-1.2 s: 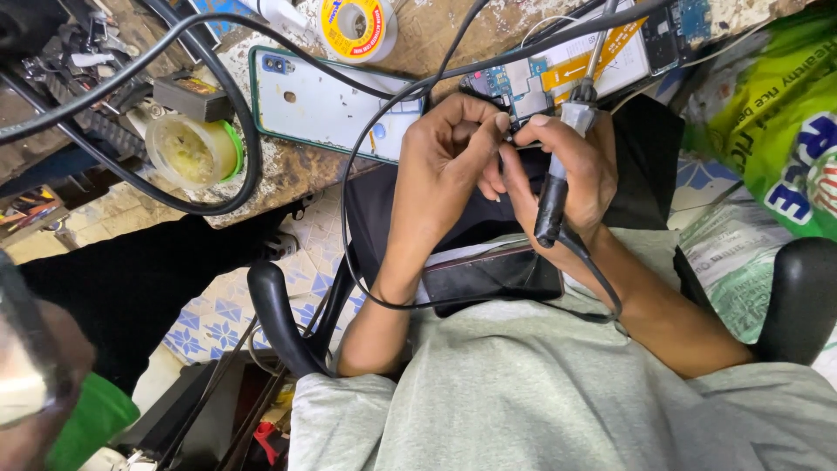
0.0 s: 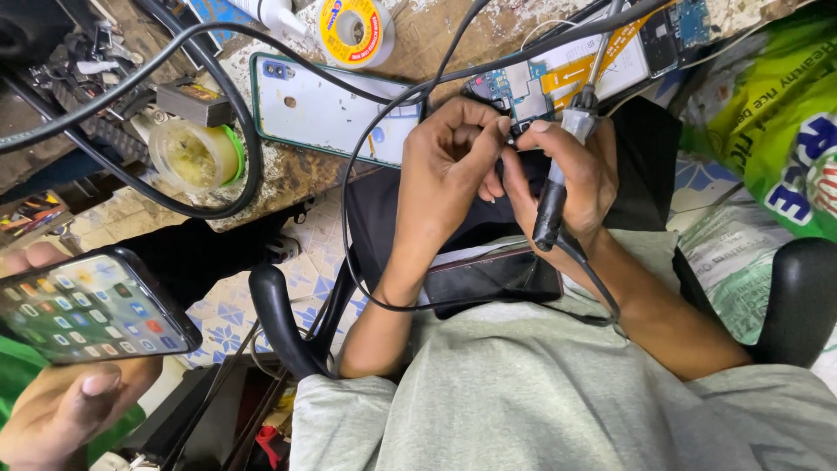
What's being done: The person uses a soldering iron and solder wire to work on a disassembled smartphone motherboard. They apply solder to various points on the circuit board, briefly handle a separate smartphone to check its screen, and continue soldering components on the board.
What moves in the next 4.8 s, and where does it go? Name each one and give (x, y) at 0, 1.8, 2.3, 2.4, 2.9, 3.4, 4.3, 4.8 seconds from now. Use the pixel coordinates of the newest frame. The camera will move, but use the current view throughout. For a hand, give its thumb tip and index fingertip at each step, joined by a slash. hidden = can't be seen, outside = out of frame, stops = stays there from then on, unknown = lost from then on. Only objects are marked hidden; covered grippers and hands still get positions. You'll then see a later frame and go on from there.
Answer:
soldering iron: (577, 124) hidden hidden hidden outside outside (667, 193) (620, 153)
black smartphone with lit screen: (92, 306) (92, 306) (68, 362) (98, 338) (340, 387) (549, 338) (448, 312) (438, 308)
white charging cable: (687, 64) (687, 64) (687, 64) (687, 64) (687, 64) (687, 64) (687, 64) (756, 24)
left hand: (502, 126)/(510, 136) (324, 294)/(325, 257) (103, 379)/(51, 272) (164, 321)/(128, 292) (381, 397)/(341, 321) (579, 404)/(618, 312) (482, 349)/(498, 272) (468, 353)/(494, 262)

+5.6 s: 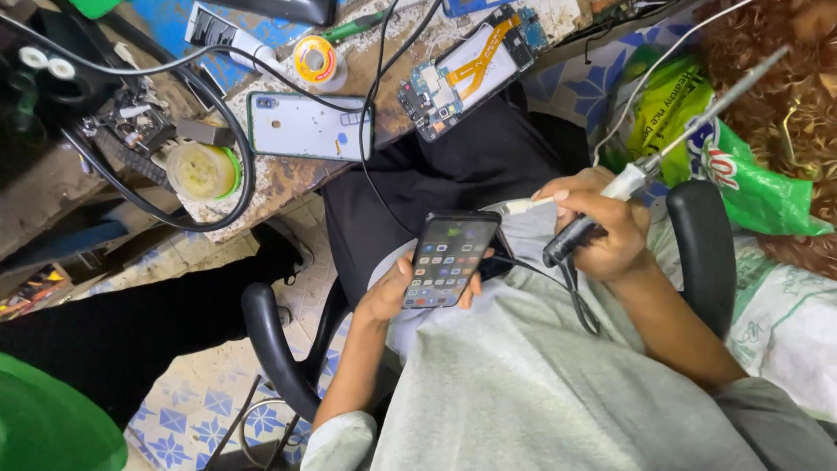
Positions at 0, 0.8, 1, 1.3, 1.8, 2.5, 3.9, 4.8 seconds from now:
soldering iron: (630, 181) (582, 207) (567, 216) (555, 215) (573, 221) (581, 219) (683, 181) (729, 160)
black smartphone with lit screen: (449, 260) (467, 291) (465, 289) (469, 289) (477, 283) (489, 276) (557, 262) (567, 202)
white charging cable: (641, 89) (620, 116) (618, 120) (622, 126) (640, 138) (646, 134) (696, 91) (678, 93)
left hand: (394, 258)/(484, 290) (428, 291)/(464, 331) (426, 289)/(470, 327) (431, 294)/(452, 329) (451, 308)/(499, 267) (480, 307)/(507, 259) (527, 205)/(544, 270) (479, 175)/(537, 203)
right hand: (550, 199)/(550, 199) (578, 230)/(542, 253) (598, 245)/(541, 266) (540, 277)/(529, 261) (568, 277)/(554, 266) (583, 260)/(568, 266) (623, 252)/(642, 233) (647, 205)/(683, 201)

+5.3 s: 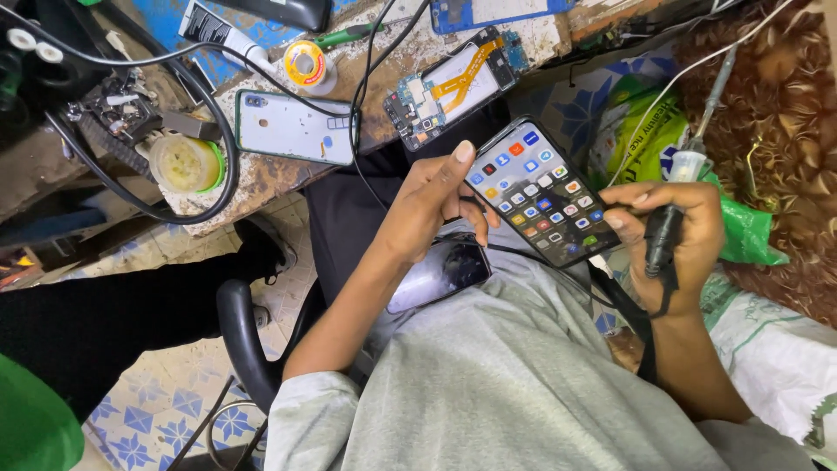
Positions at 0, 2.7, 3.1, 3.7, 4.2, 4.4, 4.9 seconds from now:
soldering iron: (687, 165) hidden (740, 192) (618, 170) (588, 166) (593, 171) (566, 167)
white charging cable: (660, 98) (605, 37) (605, 37) hidden hidden hidden hidden
disassembled smartphone with orange flex cable: (455, 88) (469, 95) (471, 92) (474, 102) stops
left hand: (469, 151)/(502, 199) (421, 128)/(416, 132) (415, 123)/(416, 132) (425, 131)/(418, 137) (412, 137)/(411, 143) stops

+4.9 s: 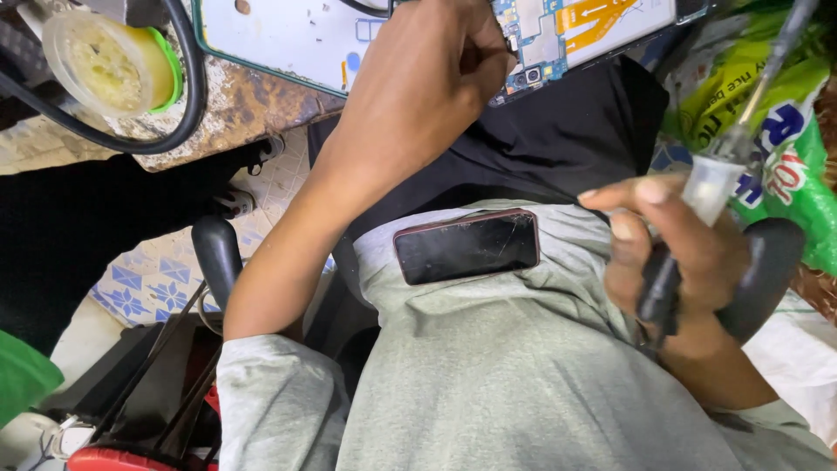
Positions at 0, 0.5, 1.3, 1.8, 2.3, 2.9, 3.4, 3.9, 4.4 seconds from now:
soldering iron: (713, 183) (630, 74) (640, 85) (658, 80) (663, 78) (674, 66) (674, 65) (744, 131) (776, 89)
disassembled smartphone with orange flex cable: (588, 29) (597, 9) (601, 1) (604, 0) outside outside (612, 2) (611, 3) (592, 5)
left hand: (483, 72)/(482, 83) (509, 55)/(497, 87) (504, 79)/(520, 68) (524, 71)/(522, 63) (527, 65)/(525, 57) (516, 69)/(522, 60) (522, 61)/(523, 60) (520, 62)/(523, 62) (509, 58)/(503, 66)
right hand: (625, 206)/(609, 196) (500, 98)/(545, 82) (519, 94)/(555, 86) (541, 91)/(575, 79) (543, 86)/(578, 71) (560, 81)/(587, 63) (560, 79)/(589, 64) (658, 153)/(607, 140) (791, 224)/(767, 235)

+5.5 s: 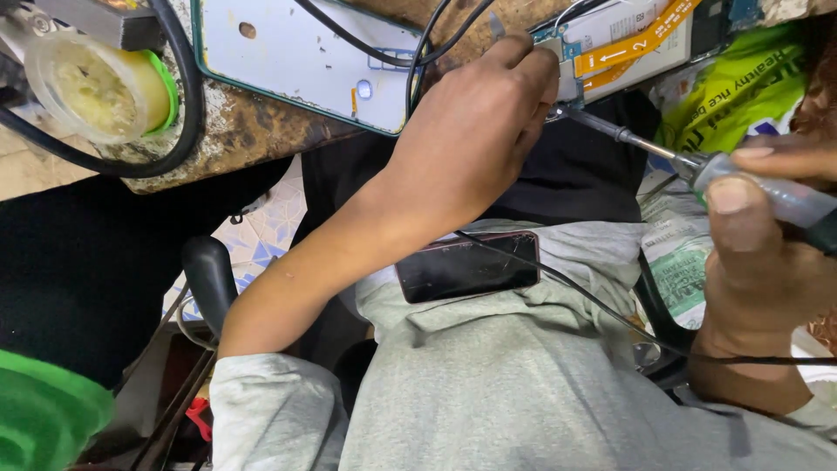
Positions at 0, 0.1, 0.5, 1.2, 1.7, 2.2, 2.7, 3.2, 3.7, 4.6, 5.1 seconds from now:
soldering iron: (722, 178) (718, 177) (716, 178) (723, 181) (714, 177) (711, 175) (706, 174) (740, 185) (712, 220) (635, 102) (636, 101)
disassembled smartphone with orange flex cable: (625, 47) (626, 46) (626, 47) (629, 44) (629, 45) (629, 45) (630, 45) (634, 47) (643, 48) (658, 33) (663, 31)
left hand: (516, 106)/(533, 106) (516, 106)/(532, 107) (524, 102)/(532, 105) (539, 86)/(533, 97) (542, 89)/(537, 92) (546, 91)/(538, 95) (545, 90)/(538, 95) (552, 89)/(540, 92) (553, 98)/(539, 105) (551, 101)/(556, 102) (555, 107)/(560, 104)
right hand: (729, 170)/(741, 160) (726, 168)/(739, 159) (724, 176)/(741, 164) (735, 183)/(750, 165) (726, 168)/(739, 160) (726, 168)/(742, 161) (717, 168)/(733, 161) (753, 179)/(771, 181) (707, 228)/(737, 255) (581, 115)/(613, 107) (587, 119)/(613, 112)

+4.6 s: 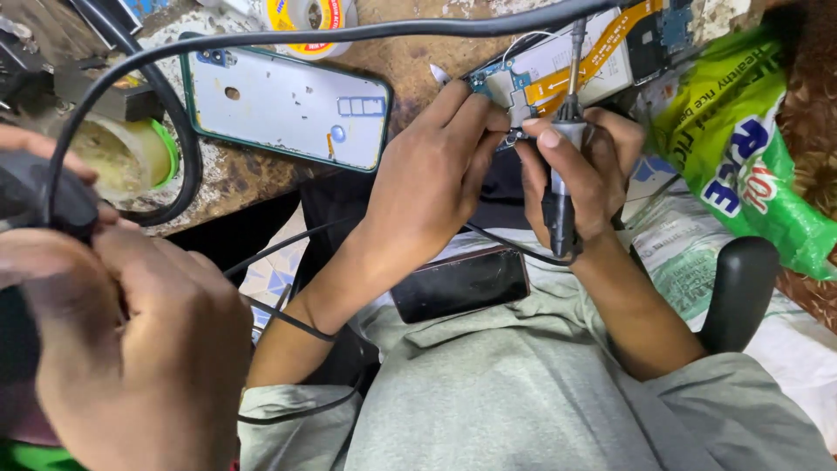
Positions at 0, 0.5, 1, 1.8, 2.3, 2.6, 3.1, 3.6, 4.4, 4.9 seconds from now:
soldering iron: (569, 128) (571, 127) (570, 127) (570, 124) (571, 124) (595, 134) (673, 249) (624, 238) (610, 233) (608, 233)
right hand: (527, 142)/(546, 135) (534, 145)/(548, 139) (533, 138)/(549, 130) (534, 136)/(552, 130) (535, 137)/(553, 129) (558, 168)/(579, 146) (695, 297)/(680, 264) (642, 275)/(630, 240) (625, 269)/(613, 238) (622, 269)/(609, 240)

